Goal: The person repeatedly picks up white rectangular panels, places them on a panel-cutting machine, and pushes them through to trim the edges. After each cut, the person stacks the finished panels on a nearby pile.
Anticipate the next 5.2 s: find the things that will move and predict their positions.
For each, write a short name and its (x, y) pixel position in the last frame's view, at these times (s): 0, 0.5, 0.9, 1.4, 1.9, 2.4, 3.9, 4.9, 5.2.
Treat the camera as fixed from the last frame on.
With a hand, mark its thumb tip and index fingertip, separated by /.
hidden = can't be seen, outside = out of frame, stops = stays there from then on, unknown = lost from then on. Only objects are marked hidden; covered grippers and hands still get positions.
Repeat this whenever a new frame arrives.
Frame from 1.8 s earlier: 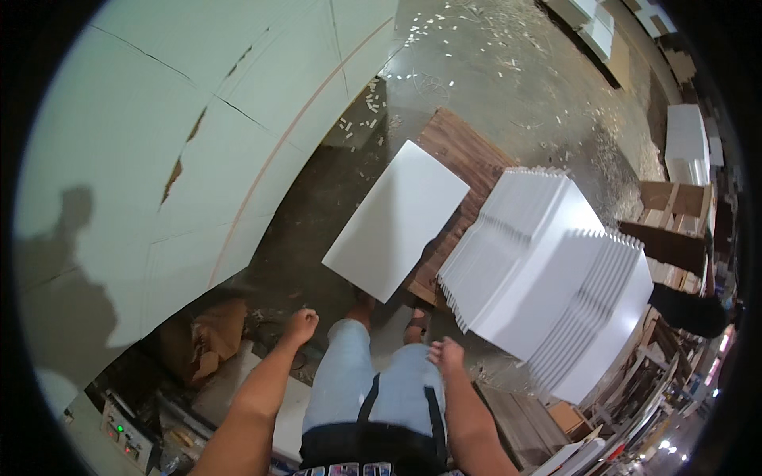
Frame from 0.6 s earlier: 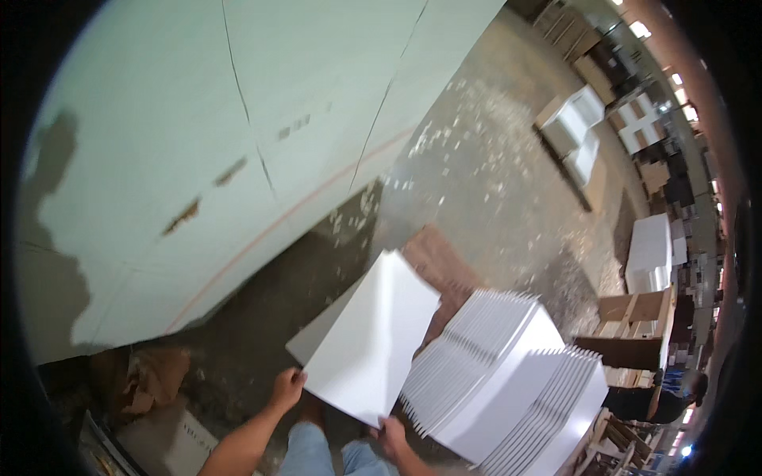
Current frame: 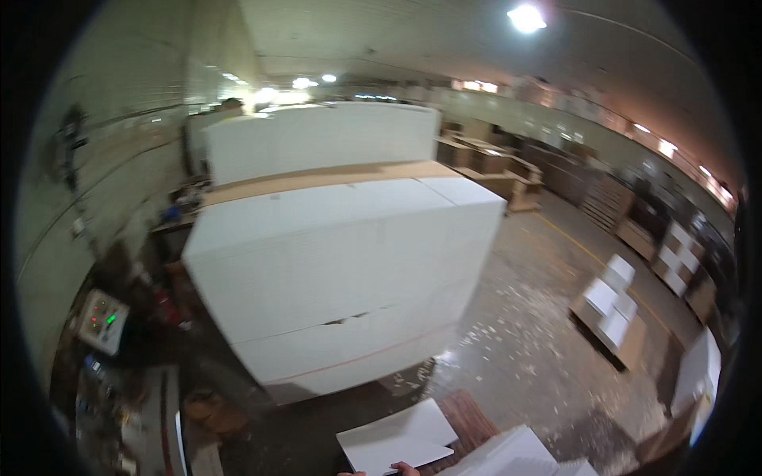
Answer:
white notched panel: (395, 445) (289, 428) (242, 475) outside outside outside (170, 455) outside outside
left hand: (365, 472)/outside (269, 470)/(288, 465) outside outside unknown
right hand: (396, 464)/(387, 472) (398, 436)/(391, 437) (314, 413)/(317, 421) (201, 472)/(209, 475) (201, 475)/outside outside (190, 394)/(182, 382) (188, 442)/(184, 423) (192, 459)/(189, 440)

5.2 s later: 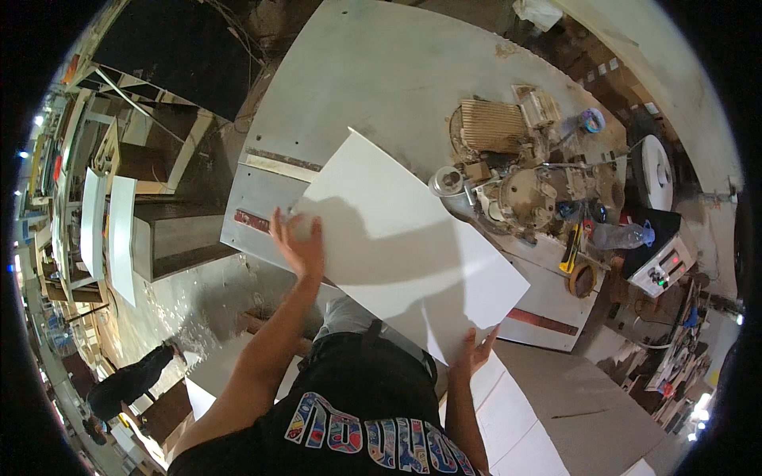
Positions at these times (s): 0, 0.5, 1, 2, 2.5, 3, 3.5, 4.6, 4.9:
white notched panel: (399, 244) (370, 223) (348, 208) (308, 199) (298, 178) (318, 199) (374, 224) (408, 179) (438, 266)
left hand: (322, 225)/(307, 218) (360, 250)/(355, 247) (328, 230)/(323, 226) (233, 188)/(214, 192) (226, 192)/(209, 206) (184, 187)/(203, 169) (196, 186)/(211, 159) (255, 143)/(264, 148) (320, 99)/(329, 107)
right hand: (471, 331)/(494, 326) (412, 343)/(451, 311) (395, 336)/(428, 294) (362, 295)/(390, 248) (384, 214)/(419, 189) (430, 251)/(444, 233) (479, 275)/(489, 264) (486, 300)/(497, 281) (453, 388)/(461, 371)

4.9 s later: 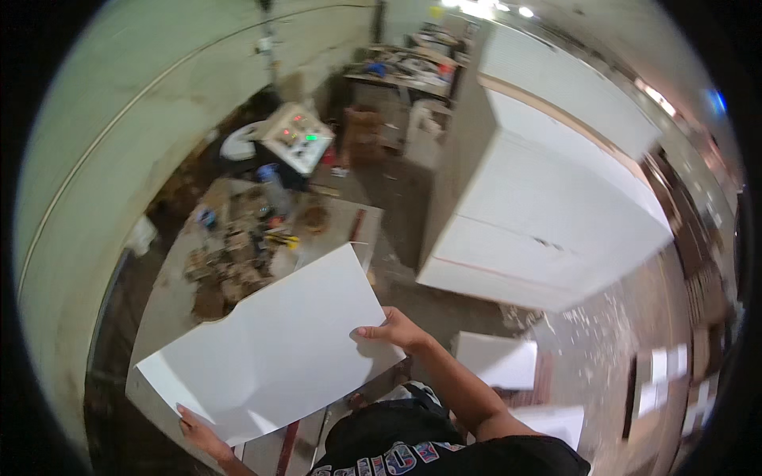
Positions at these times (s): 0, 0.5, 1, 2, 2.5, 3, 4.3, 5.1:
white notched panel: (272, 351) (453, 344) (552, 377) (557, 361) (579, 400) (568, 441) (545, 436) (543, 437)
left hand: (180, 408)/(191, 407) (307, 283)/(303, 287) (476, 319)/(469, 327) (539, 328)/(537, 332) (565, 386)/(564, 388) (554, 438)/(552, 437) (498, 422)/(509, 416) (497, 421)/(507, 417)
right hand: (358, 331)/(354, 324) (504, 379)/(497, 373) (588, 443)/(581, 414) (548, 379)/(542, 374) (558, 429)/(555, 424) (537, 474)/(535, 468) (474, 471)/(499, 473) outside/(502, 475)

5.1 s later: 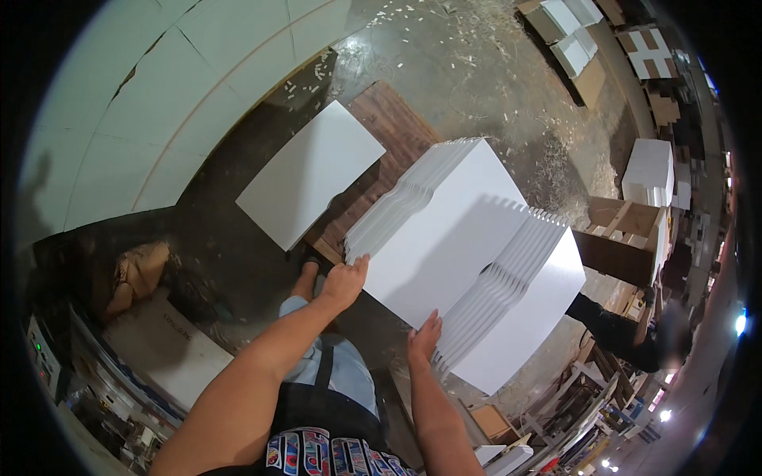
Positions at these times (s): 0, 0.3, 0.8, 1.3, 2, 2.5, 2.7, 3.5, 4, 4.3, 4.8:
white notched panel: (446, 234) (446, 236) (438, 233) (436, 219) (436, 219) (436, 219) (436, 219) hidden hidden hidden hidden
white notched panel: (311, 174) (311, 174) (311, 174) (311, 174) (307, 172) (300, 182) (273, 196) (137, 389) (200, 426) (207, 434) (211, 446)
left hand: (356, 274)/(363, 256) (355, 274)/(363, 255) (363, 287)/(361, 255) (258, 205)/(242, 188) (262, 213)/(245, 196) (237, 225)/(232, 221) (224, 230)/(226, 228) (182, 393)/(178, 375) (237, 451)/(238, 440) (237, 438)/(240, 428) (174, 450)/(170, 441)
right hand: (415, 332)/(438, 311) (415, 331)/(440, 309) (409, 336)/(425, 321) (319, 282)/(320, 279) (313, 252)/(320, 251) (300, 262)/(305, 265) (316, 267)/(311, 263) (220, 335)/(212, 307) (174, 344)/(187, 342) (167, 366)/(180, 363) (151, 382)/(140, 374)

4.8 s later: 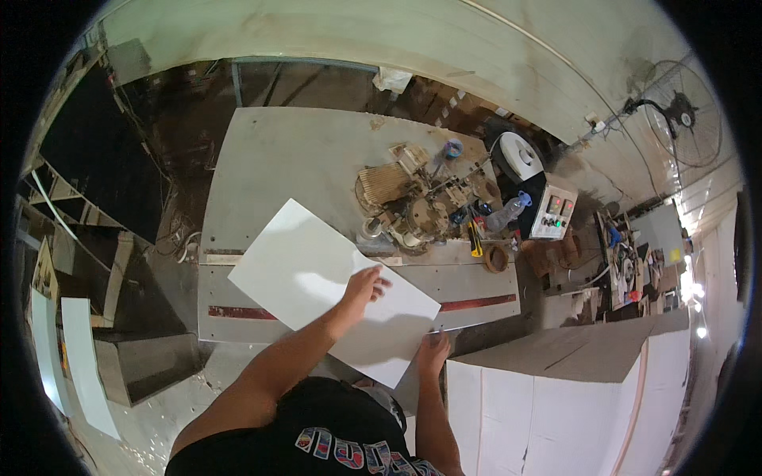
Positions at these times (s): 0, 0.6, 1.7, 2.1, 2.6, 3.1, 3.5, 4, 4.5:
white notched panel: (331, 292) (336, 297) (336, 297) (336, 297) (336, 293) (335, 293) (357, 303) (418, 316) (434, 310)
left hand: (379, 269)/(385, 275) (369, 236)/(374, 241) (315, 265)/(320, 268) (200, 284)/(213, 277) (247, 285)/(228, 271) (249, 287)/(230, 272) (276, 303)/(254, 289) (363, 322)/(339, 308) (379, 319)/(355, 306)
right hand: (426, 337)/(437, 330) (441, 308)/(444, 300) (442, 308)/(442, 302) (448, 305)/(447, 298) (425, 339)/(421, 340) (416, 333)/(403, 332) (431, 346)/(425, 345) (483, 349)/(486, 338) (494, 339)/(503, 326)

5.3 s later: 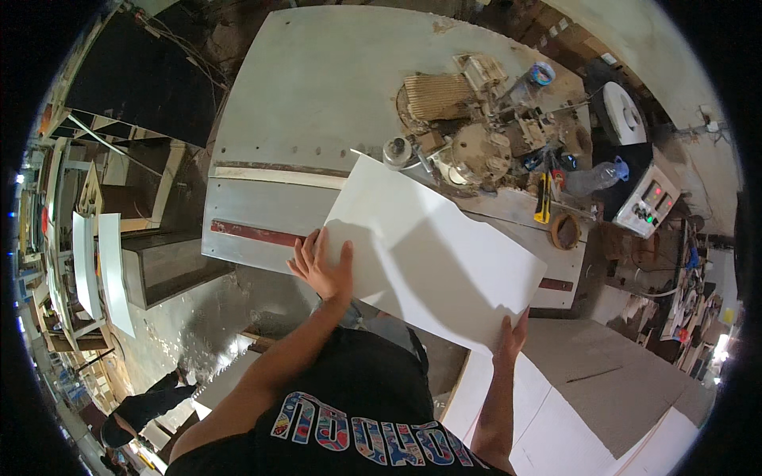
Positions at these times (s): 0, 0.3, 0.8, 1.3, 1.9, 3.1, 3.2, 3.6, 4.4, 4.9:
white notched panel: (429, 252) (409, 242) (369, 231) (351, 220) (318, 211) (272, 179) (274, 177) (295, 161) (348, 192) (339, 214)
left hand: (348, 246)/(324, 230) (321, 232)/(304, 219) (365, 266)/(350, 250) (346, 248)/(336, 240) (302, 235)/(287, 220) (206, 204)/(192, 214) (204, 203)/(191, 213) (206, 188)/(199, 193) (204, 172)/(214, 167) (189, 183)/(199, 176)
right hand: (505, 318)/(526, 302) (488, 315)/(511, 302) (459, 305)/(485, 296) (414, 326)/(430, 278) (384, 316)/(390, 264) (349, 206)/(379, 179) (358, 193)/(380, 177) (461, 190)/(441, 176) (517, 236)/(507, 222) (522, 238)/(516, 216)

